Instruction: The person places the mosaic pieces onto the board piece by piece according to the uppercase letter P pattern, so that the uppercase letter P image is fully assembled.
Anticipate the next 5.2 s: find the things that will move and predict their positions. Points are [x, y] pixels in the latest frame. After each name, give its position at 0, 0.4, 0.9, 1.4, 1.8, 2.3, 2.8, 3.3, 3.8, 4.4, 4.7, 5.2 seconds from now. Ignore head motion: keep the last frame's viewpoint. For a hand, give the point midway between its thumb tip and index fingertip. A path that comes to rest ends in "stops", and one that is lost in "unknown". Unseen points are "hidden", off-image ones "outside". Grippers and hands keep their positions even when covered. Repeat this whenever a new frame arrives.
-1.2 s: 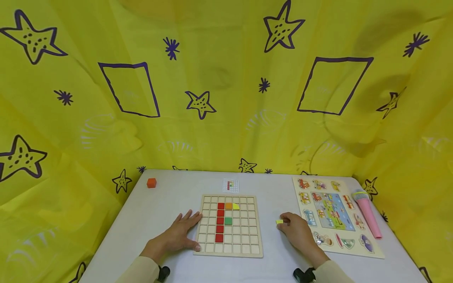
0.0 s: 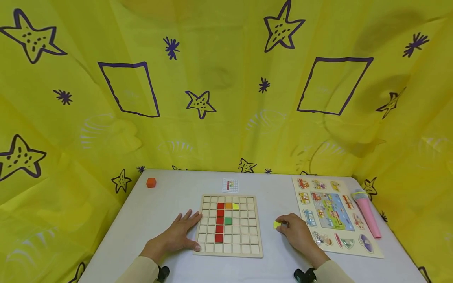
yellow quarter-circle mosaic tile: [277, 225] [276, 225] [274, 221] [263, 213] [249, 210] [237, 217] [235, 220] stops
right hand: [281, 226] [278, 226] [276, 222] [266, 212] [253, 210] [241, 218] [239, 221] [238, 222] [239, 221] [246, 214] [267, 212] [301, 215]

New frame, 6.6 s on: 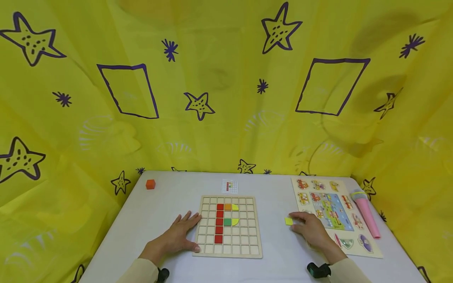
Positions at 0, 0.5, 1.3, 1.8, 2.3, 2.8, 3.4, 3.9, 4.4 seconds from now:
yellow square mosaic tile: [289, 222] [289, 221] [285, 208] [267, 202] [255, 200] [244, 205] [237, 212] stops
right hand: [293, 222] [293, 223] [289, 209] [272, 203] [260, 202] [249, 206] [241, 213] stops

